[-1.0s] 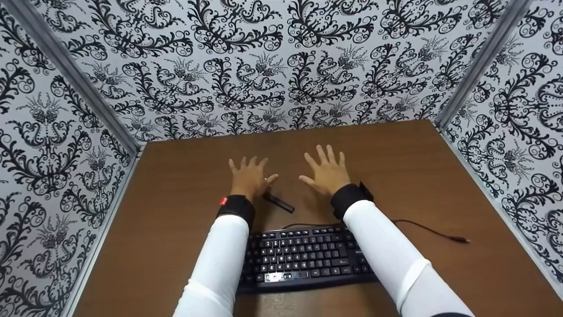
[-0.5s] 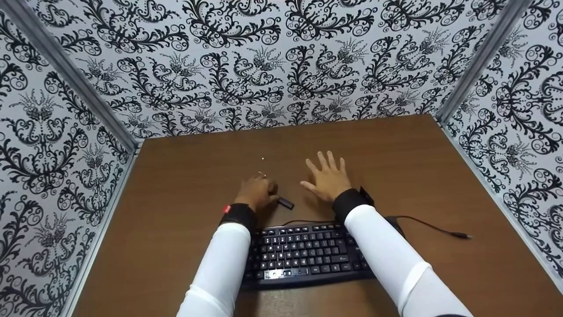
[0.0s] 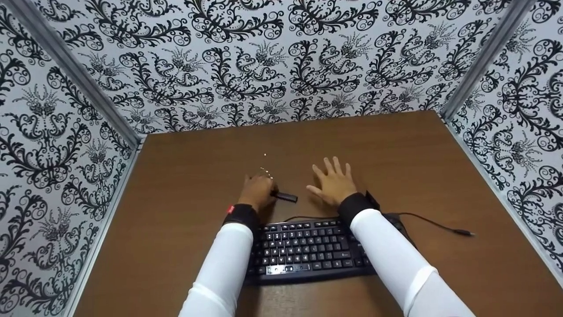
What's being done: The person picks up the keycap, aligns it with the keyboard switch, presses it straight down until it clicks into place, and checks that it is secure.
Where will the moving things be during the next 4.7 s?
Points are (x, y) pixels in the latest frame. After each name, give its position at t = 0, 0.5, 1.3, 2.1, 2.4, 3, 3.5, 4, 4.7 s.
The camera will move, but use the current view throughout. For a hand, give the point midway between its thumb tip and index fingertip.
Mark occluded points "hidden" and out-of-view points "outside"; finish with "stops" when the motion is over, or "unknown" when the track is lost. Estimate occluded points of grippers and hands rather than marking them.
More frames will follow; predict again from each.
long black spacebar keycap: (282, 195) (282, 196) (287, 214) (293, 266) (293, 269) stops
left hand: (277, 198) (274, 199) (281, 218) (286, 269) (285, 273) (287, 274) (283, 273) stops
right hand: (312, 178) (309, 190) (297, 219) (304, 270) stops

